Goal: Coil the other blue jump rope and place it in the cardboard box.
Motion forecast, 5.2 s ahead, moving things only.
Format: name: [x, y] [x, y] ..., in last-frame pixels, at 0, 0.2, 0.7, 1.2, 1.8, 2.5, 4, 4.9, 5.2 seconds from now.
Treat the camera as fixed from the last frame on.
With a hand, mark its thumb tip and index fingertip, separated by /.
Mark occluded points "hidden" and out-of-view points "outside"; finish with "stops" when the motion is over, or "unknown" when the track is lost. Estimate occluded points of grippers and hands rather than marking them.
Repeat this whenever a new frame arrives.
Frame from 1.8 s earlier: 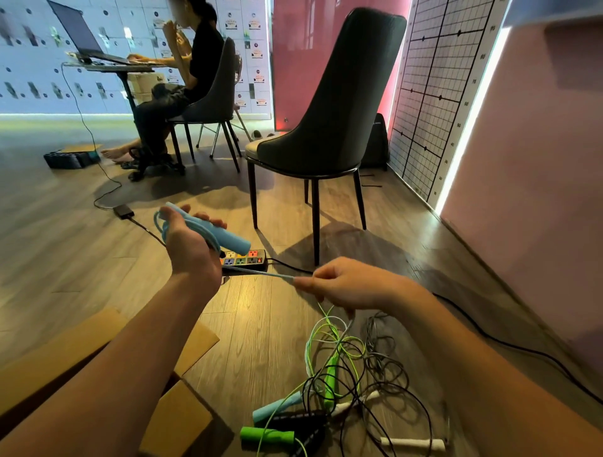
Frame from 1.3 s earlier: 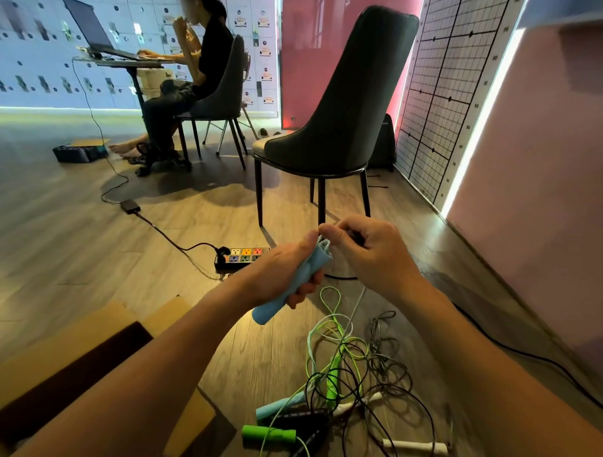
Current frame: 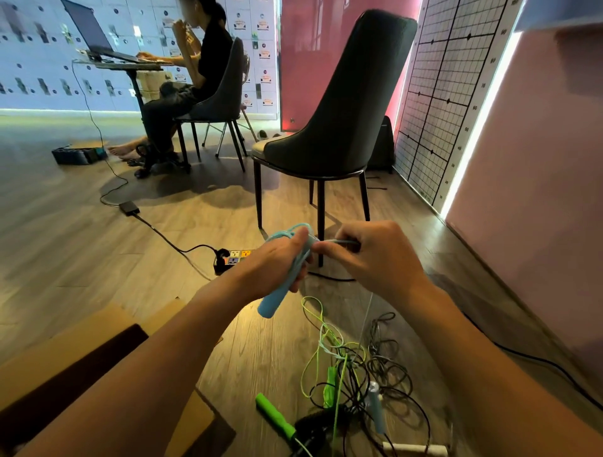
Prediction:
blue jump rope: [290, 269] [293, 292] [265, 233] [242, 237] [289, 270] [232, 230] [297, 251] [239, 233] [276, 235]
left hand: [306, 229]/[309, 268] [321, 237]/[314, 294] [244, 191]/[265, 206] [230, 202]/[247, 214] [301, 222]/[307, 261] [205, 186]/[233, 190] [326, 261]/[320, 265] [227, 184]/[235, 197] [265, 183]/[273, 197]
right hand: [314, 246]/[334, 251] [321, 256]/[353, 257] [309, 279]/[321, 320] [285, 264]/[302, 289] [327, 231]/[315, 269] [335, 240]/[332, 258] [342, 233]/[318, 252] [361, 336]/[359, 323] [290, 322]/[281, 289]

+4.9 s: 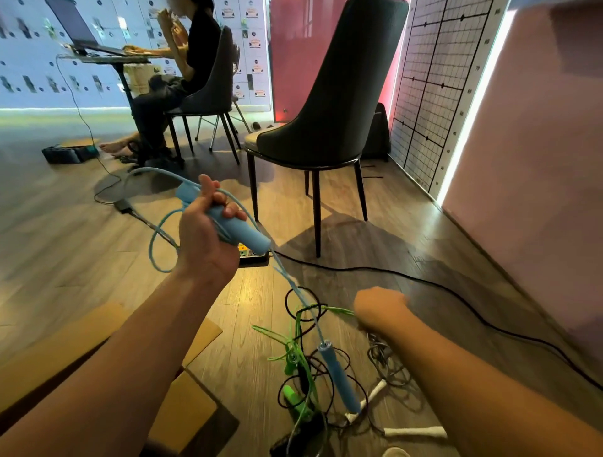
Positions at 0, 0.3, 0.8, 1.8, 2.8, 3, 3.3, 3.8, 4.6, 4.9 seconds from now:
blue jump rope: [231, 224] [268, 225] [252, 253] [282, 234] [281, 277] [263, 271] [231, 280] [229, 281] [275, 242] [260, 239]
left hand: [216, 175]/[224, 188] [254, 173]/[263, 186] [268, 207]/[270, 219] [308, 238]/[306, 243] [300, 264]/[299, 268] [286, 251]/[286, 256] [255, 264]/[253, 268] [254, 260]/[253, 263] [291, 201]/[288, 209] [275, 194]/[269, 205]
right hand: [358, 323]/[356, 310] [286, 311]/[277, 279] [308, 256]/[309, 264] [314, 286]/[317, 270] [293, 296]/[295, 280] [306, 250]/[305, 262] [352, 214]/[350, 227] [380, 211]/[370, 204] [312, 307]/[303, 297] [275, 312]/[266, 297]

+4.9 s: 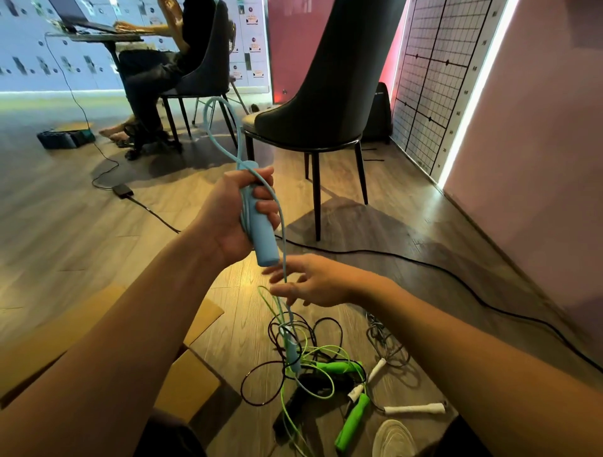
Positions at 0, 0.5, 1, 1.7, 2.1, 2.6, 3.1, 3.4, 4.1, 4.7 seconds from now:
blue jump rope: [257, 217] [237, 227] [296, 218] [268, 190] [276, 218] [304, 215] [273, 183] [247, 173] [245, 198] [274, 242]
left hand: [271, 171]/[266, 182] [252, 190]/[246, 195] [327, 234]/[319, 235] [299, 183]/[293, 191] [301, 234]/[294, 236] [332, 233]/[324, 235] [305, 181]/[304, 186] [278, 160]/[277, 172] [274, 198]/[274, 207] [290, 258]/[273, 264]
right hand: [274, 290]/[265, 276] [340, 183]/[333, 193] [331, 167]/[328, 190] [292, 250]/[292, 251] [322, 183]/[322, 198] [340, 148]/[326, 157] [319, 267]/[323, 252] [305, 230]/[301, 243] [328, 209]/[322, 222] [389, 246]/[401, 230]

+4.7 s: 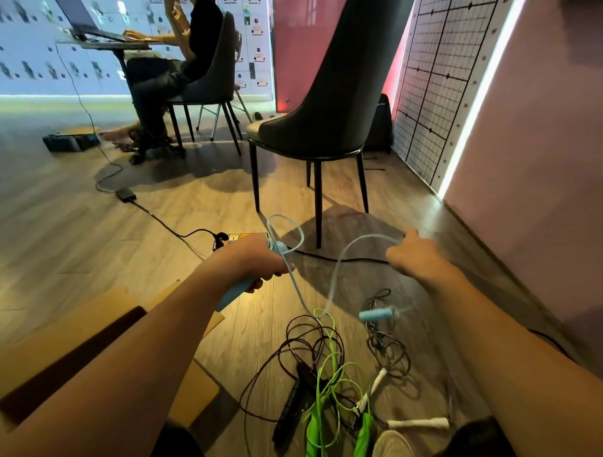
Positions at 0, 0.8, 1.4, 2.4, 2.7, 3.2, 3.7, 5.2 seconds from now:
blue jump rope: [278, 250] [251, 280] [272, 243] [233, 202] [274, 252] [284, 229] [239, 207] [286, 243]
left hand: [293, 265]/[277, 271] [307, 252]/[283, 265] [298, 185]/[294, 226] [211, 175]/[232, 180] [288, 224]/[293, 250] [277, 191]/[295, 204] [219, 179]/[244, 186] [299, 214]/[307, 247]
right hand: [391, 255]/[402, 240] [374, 190]/[363, 205] [347, 179]/[303, 220] [291, 246]/[293, 271] [309, 223]/[306, 226] [312, 219]/[314, 245] [295, 251]/[297, 269] [325, 213]/[325, 218]

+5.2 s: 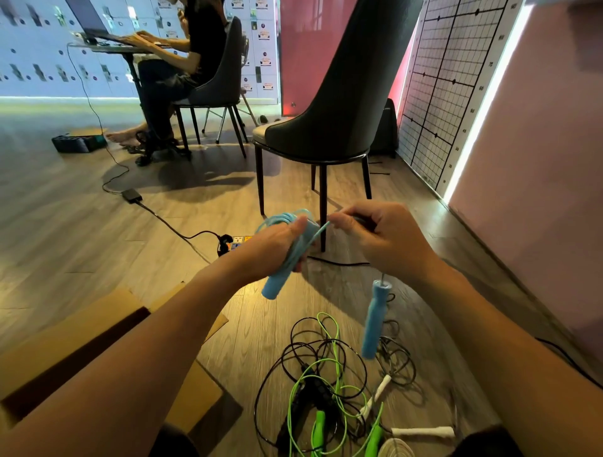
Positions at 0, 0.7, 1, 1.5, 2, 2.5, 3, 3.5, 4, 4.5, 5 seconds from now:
blue jump rope: [294, 247] [292, 211] [266, 212] [295, 245] [288, 254] [284, 241] [260, 226] [263, 227] [195, 243] [121, 350] [140, 374]
left hand: [307, 218]/[315, 251] [261, 173]/[294, 178] [225, 174]/[254, 181] [292, 199]/[304, 239] [314, 230]/[315, 259] [267, 186]/[266, 204] [212, 177]/[214, 198] [247, 190]/[244, 204] [185, 206]/[193, 227] [107, 337]/[116, 343] [133, 368]/[123, 368]
right hand: [333, 218]/[333, 222] [311, 239]/[310, 263] [299, 272]/[293, 259] [318, 246]/[322, 226] [299, 218]/[290, 228] [340, 194]/[324, 205] [346, 174]/[309, 190] [275, 195]/[262, 202] [193, 221]/[177, 217] [118, 337]/[114, 324] [137, 366]/[145, 354]

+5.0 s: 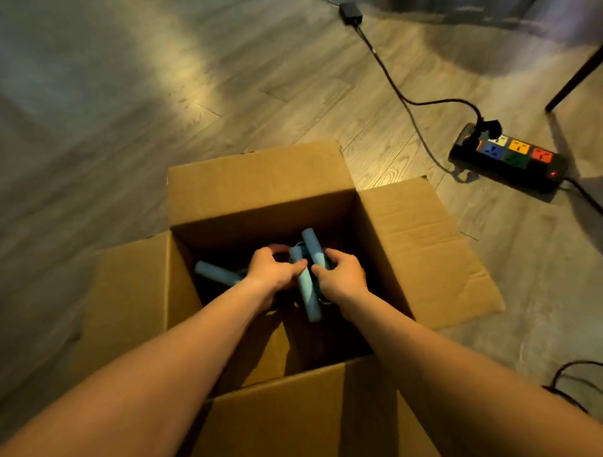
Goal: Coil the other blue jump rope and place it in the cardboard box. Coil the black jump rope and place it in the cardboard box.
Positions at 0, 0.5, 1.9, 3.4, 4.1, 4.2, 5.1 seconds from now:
blue jump rope: [309, 273] [311, 270] [372, 315] hidden hidden hidden hidden
black jump rope: [570, 382] [570, 382] [570, 382] outside outside outside outside
left hand: [307, 265]/[294, 254] [310, 261]/[296, 261] outside unknown
right hand: [312, 265]/[322, 250] [324, 267]/[325, 265] outside unknown

